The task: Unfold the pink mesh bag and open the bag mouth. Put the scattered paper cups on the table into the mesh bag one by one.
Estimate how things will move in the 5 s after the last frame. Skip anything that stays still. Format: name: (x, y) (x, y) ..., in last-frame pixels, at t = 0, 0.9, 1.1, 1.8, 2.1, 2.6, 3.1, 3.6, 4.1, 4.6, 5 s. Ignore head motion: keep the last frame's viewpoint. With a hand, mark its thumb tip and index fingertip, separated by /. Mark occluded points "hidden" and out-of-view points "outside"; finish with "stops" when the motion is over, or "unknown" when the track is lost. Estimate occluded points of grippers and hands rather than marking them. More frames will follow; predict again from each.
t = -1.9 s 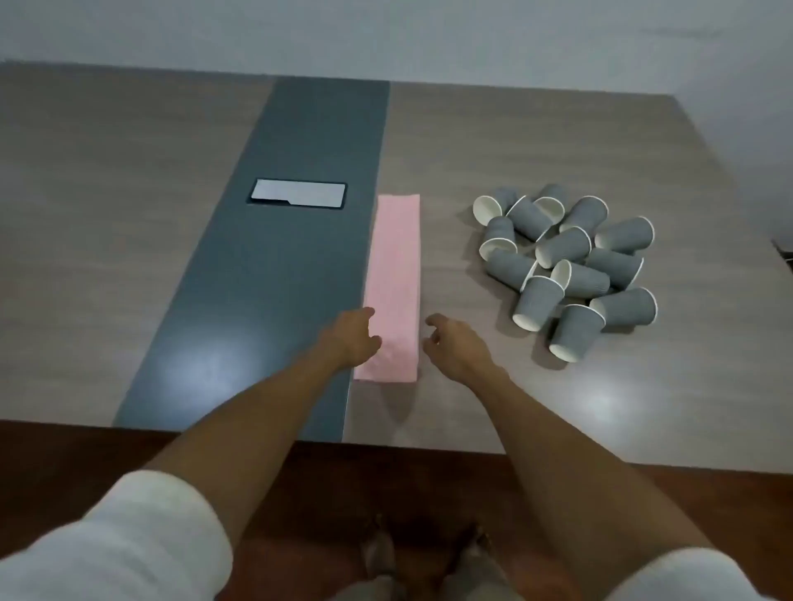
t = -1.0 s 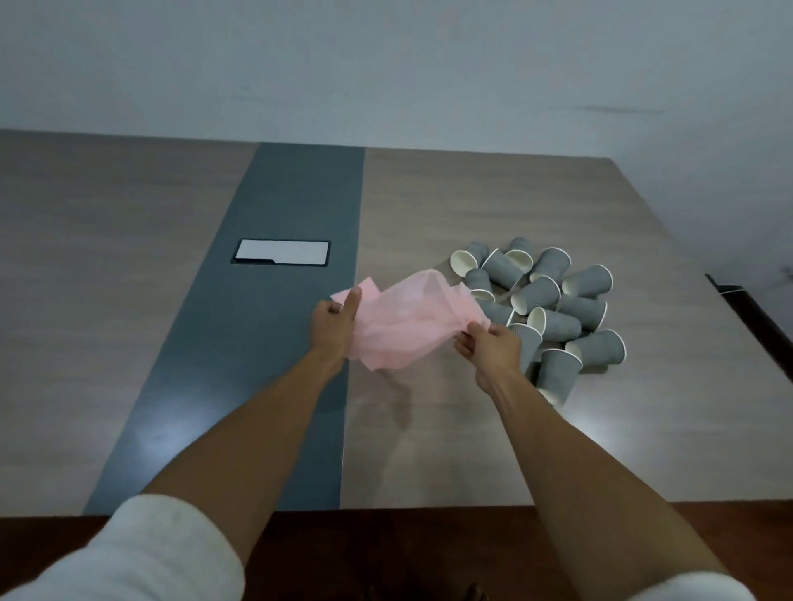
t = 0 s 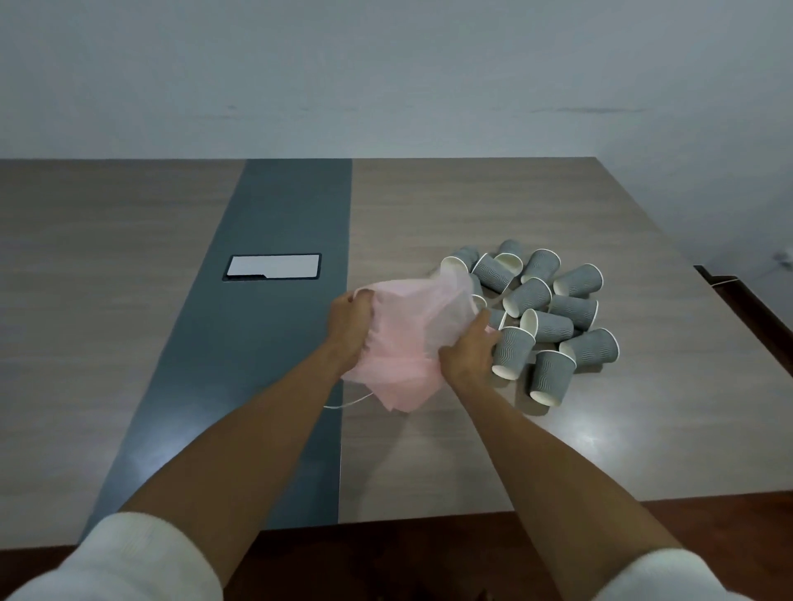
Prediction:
pink mesh bag: (409, 337) (410, 338) (409, 338) (437, 376) (414, 369) (387, 358) (415, 182) (401, 296) (407, 302) (397, 296) (401, 293)
gray paper cup: (461, 260) (461, 260) (461, 260) (461, 260) (461, 260) (461, 260) (463, 256) (464, 252) (466, 248) (457, 197) (440, 225)
left hand: (372, 298)/(378, 307) (304, 296)/(327, 301) (285, 286)/(308, 289) (402, 358)/(405, 342) (391, 309)/(389, 324) (329, 327)/(341, 321) (357, 236)/(338, 193) (342, 293)/(341, 263) (376, 265)/(368, 249) (349, 265)/(363, 245) (371, 264)/(377, 240)
right hand: (452, 351)/(477, 318) (506, 326)/(504, 325) (493, 344)/(479, 347) (495, 325)/(465, 330) (466, 312)/(513, 304) (460, 321)/(463, 303) (485, 230)/(489, 194) (466, 285)/(448, 256) (464, 260)/(461, 251) (464, 213)/(463, 226) (469, 257)/(461, 253)

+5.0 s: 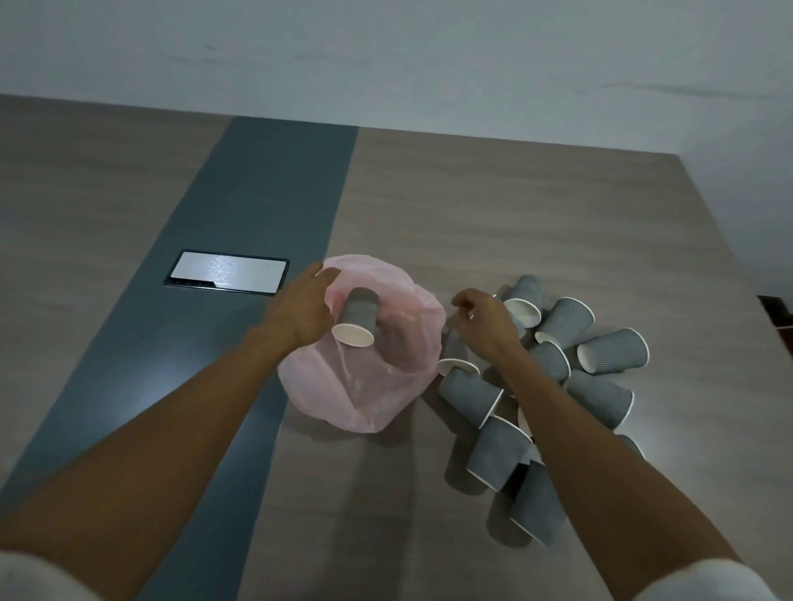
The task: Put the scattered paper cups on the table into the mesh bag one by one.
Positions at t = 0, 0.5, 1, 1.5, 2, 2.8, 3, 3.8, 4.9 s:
pink mesh bag: (364, 347) (365, 349) (361, 366) (363, 355) (364, 351) (374, 348) (373, 348) (370, 345) (359, 349)
gray paper cup: (460, 353) (460, 337) (357, 356) (356, 368) stops
gray paper cup: (512, 325) (512, 325) (512, 325) (491, 321) (384, 307) (364, 300) stops
gray paper cup: (524, 301) (524, 301) (524, 301) (524, 301) (524, 301) (524, 297) (480, 273) (409, 320) (409, 320)
gray paper cup: (471, 395) (471, 395) (471, 395) (471, 395) (471, 395) (471, 395) (471, 395) (471, 392) (339, 350)
left hand: (321, 312)/(337, 275) (326, 307)/(339, 276) (321, 313)/(348, 268) (330, 312)/(348, 267) (332, 291)/(353, 256) (347, 281)/(359, 255) (346, 285)/(366, 251) (356, 311)/(367, 254) (327, 300)/(350, 258)
right hand: (461, 314)/(454, 303) (478, 327)/(468, 315) (391, 350)/(374, 336) (490, 317)/(487, 306) (416, 301)/(414, 307) (534, 336)/(535, 297) (508, 266)/(502, 264) (454, 394)/(466, 373) (443, 336)/(457, 338)

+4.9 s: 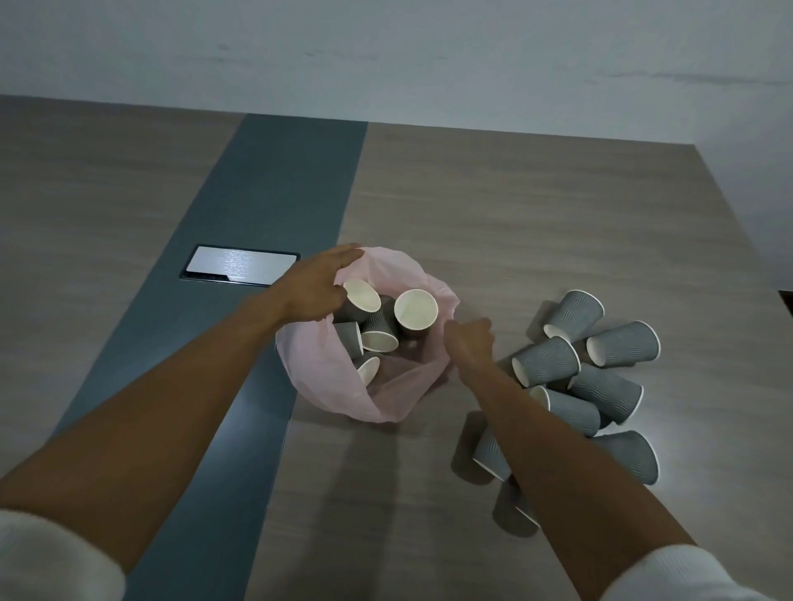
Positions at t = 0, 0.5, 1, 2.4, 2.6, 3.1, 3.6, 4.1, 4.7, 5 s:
pink mesh bag: (367, 340) (434, 285) (467, 315) (460, 323) (455, 322) (453, 322) (451, 322) (440, 310) (449, 306) (488, 292)
gray paper cup: (380, 328) (461, 293) (468, 285) (468, 285) (468, 285) (468, 285) (468, 285) hidden hidden hidden
gray paper cup: (365, 369) (460, 320) (468, 340) (468, 340) (468, 340) (468, 340) (468, 340) (468, 340) (468, 340) hidden
gray paper cup: (358, 300) (420, 268) (437, 293) (437, 293) (437, 293) (437, 293) (437, 293) (437, 293) (437, 293) (465, 290)
gray paper cup: (415, 312) (472, 263) (517, 307) (517, 307) (517, 307) (517, 307) (517, 307) (517, 307) (517, 307) (539, 249)
gray paper cup: (347, 340) (421, 304) (441, 335) (441, 335) (441, 335) (441, 335) (441, 335) (441, 335) (441, 335) (499, 324)
gray paper cup: (574, 316) (574, 316) (575, 317) (481, 306) (481, 306) (481, 306) (481, 306) (481, 306) (481, 306) (511, 270)
gray paper cup: (546, 362) (546, 362) (546, 362) (521, 270) (433, 296) (421, 314) (421, 314) (421, 314) (421, 314) (459, 313)
gray paper cup: (623, 344) (623, 344) (623, 344) (623, 344) (623, 344) (614, 352) (595, 319) (460, 262) (448, 259) (462, 248)
left hand: (335, 291)/(357, 250) (352, 282)/(361, 233) (397, 310)/(401, 261) (400, 322)/(402, 259) (404, 322)/(402, 254) (395, 276)/(396, 270) (427, 265)/(445, 252) (422, 238)/(448, 217) (398, 253)/(418, 221) (417, 257)/(409, 224)
right hand: (449, 327)/(464, 330) (523, 268)/(519, 270) (590, 304)/(596, 298) (542, 247)/(540, 265) (458, 289)/(452, 295) (612, 320)/(638, 312) (622, 314)/(614, 317) (495, 273)/(488, 259) (526, 323)/(526, 322) (600, 260)/(601, 257)

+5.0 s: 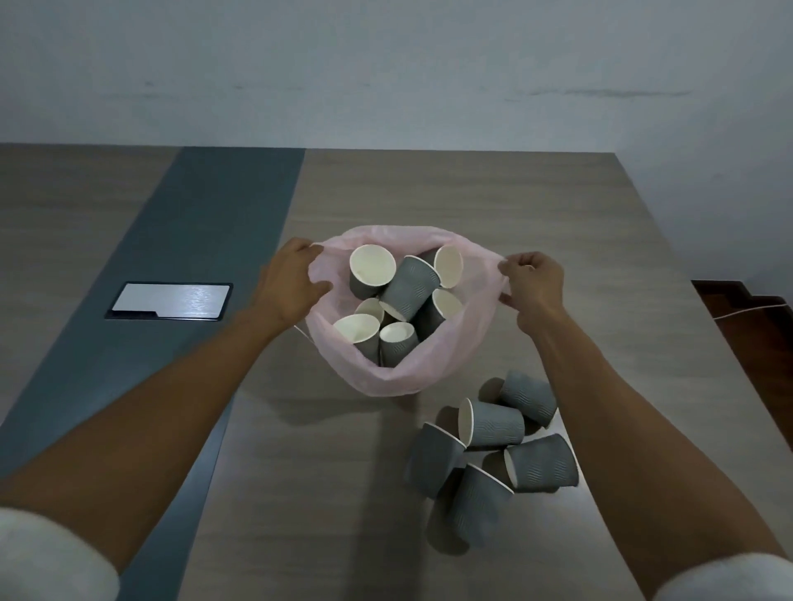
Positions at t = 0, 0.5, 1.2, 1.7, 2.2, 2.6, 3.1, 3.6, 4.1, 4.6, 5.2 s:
pink mesh bag: (400, 310) (422, 323) (434, 332) (423, 332) (425, 333) (420, 338) (421, 335) (425, 336) (416, 334) (409, 324) (407, 329)
gray paper cup: (370, 310) (386, 325) hidden hidden hidden hidden hidden hidden hidden hidden hidden
gray paper cup: (442, 264) (464, 290) (447, 292) (447, 292) (447, 292) (447, 292) (447, 292) (447, 292) hidden hidden hidden
gray paper cup: (396, 342) (421, 351) (417, 357) stops
gray paper cup: (409, 288) (429, 306) (414, 307) stops
gray paper cup: (358, 335) (378, 342) (392, 368) hidden hidden hidden hidden hidden hidden hidden hidden
gray paper cup: (370, 269) (387, 291) (380, 302) (380, 302) (380, 302) (380, 302) (380, 302) (380, 302) hidden hidden hidden
gray paper cup: (529, 398) (529, 398) (550, 370) (383, 359) stops
gray paper cup: (491, 423) (491, 423) (491, 423) (491, 423) (489, 426) (432, 279) (385, 323) stops
gray paper cup: (435, 460) (435, 460) (435, 460) (435, 460) (435, 460) (435, 460) (435, 460) (441, 447) (472, 283) (428, 284) (428, 284)
left hand: (326, 281)/(318, 249) (313, 286)/(334, 272) (366, 326)/(361, 277) (359, 326)/(355, 270) (357, 328)/(352, 271) (363, 332)/(355, 269) (375, 334)/(359, 271) (373, 333)/(366, 286) (413, 269)/(405, 251) (404, 229)/(402, 233) (380, 250)/(398, 249)
right hand: (503, 271)/(504, 268) (537, 292)/(517, 283) (524, 364)/(546, 354) (429, 325)/(429, 313) (489, 419)/(476, 411) (461, 279)/(463, 285) (429, 344)/(433, 349) (456, 416)/(455, 421) (500, 285)/(494, 286) (456, 305)/(435, 302) (542, 457)/(531, 438)

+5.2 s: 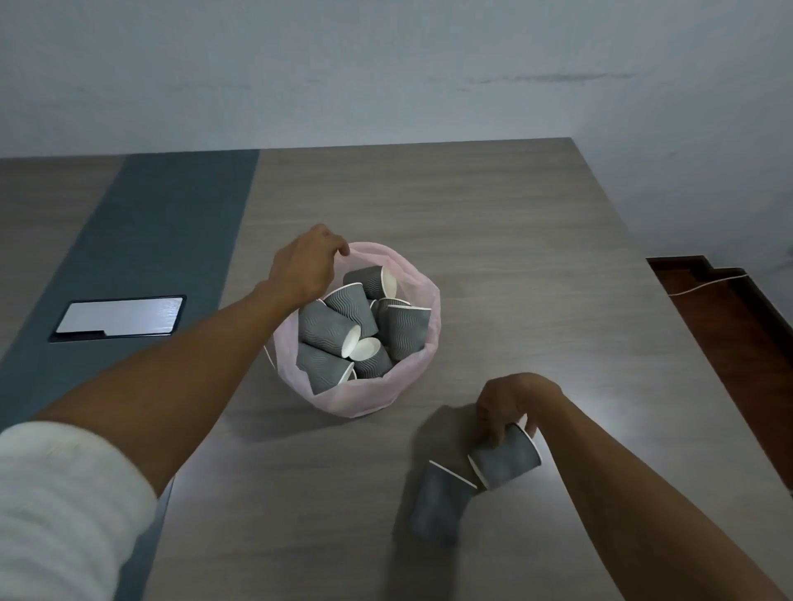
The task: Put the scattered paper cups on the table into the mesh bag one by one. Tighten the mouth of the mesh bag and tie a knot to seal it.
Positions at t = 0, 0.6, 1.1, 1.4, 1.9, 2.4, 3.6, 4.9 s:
pink mesh bag: (359, 331) (354, 329) (351, 325) (348, 324) (352, 323) (359, 335) (352, 326) (353, 383)
gray paper cup: (504, 456) (485, 363) (340, 258) (338, 264) (351, 271) (351, 271) (351, 271) hidden
gray paper cup: (442, 502) (442, 502) (442, 502) (442, 502) (442, 502) (442, 496) (320, 284) hidden
left hand: (324, 252)/(345, 250) (309, 274)/(339, 237) (312, 251)/(342, 216) (304, 252)/(332, 213) (319, 274)/(340, 232) (297, 292)/(318, 284) (277, 272)/(299, 247) (165, 313)/(170, 312)
right hand: (500, 449)/(492, 430) (485, 329)/(471, 329) (359, 261)/(353, 249) (355, 274)/(354, 261) (409, 348)/(409, 356) (439, 464)/(447, 465) (438, 332)/(429, 334) (556, 263)/(546, 259)

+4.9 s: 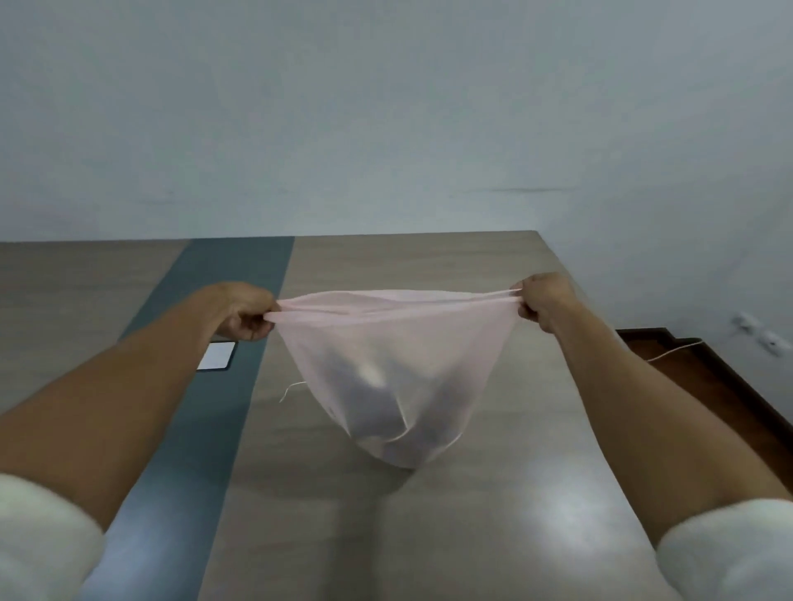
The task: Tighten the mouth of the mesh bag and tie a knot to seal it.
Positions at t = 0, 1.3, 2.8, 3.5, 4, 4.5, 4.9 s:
pink mesh bag: (396, 369) (471, 391) (454, 391) (450, 404) (445, 413) (450, 431) (439, 438)
left hand: (272, 322)/(279, 318) (342, 315)/(341, 331) (446, 322)/(437, 309) (436, 311)/(435, 304) (427, 341)/(427, 363) (444, 369)/(434, 383) (448, 399)/(434, 389)
right hand: (524, 290)/(518, 285) (584, 310)/(588, 324) (576, 299)/(579, 310) (465, 331)/(468, 343) (471, 368)/(467, 364) (469, 373)/(466, 369) (459, 394)/(468, 407)

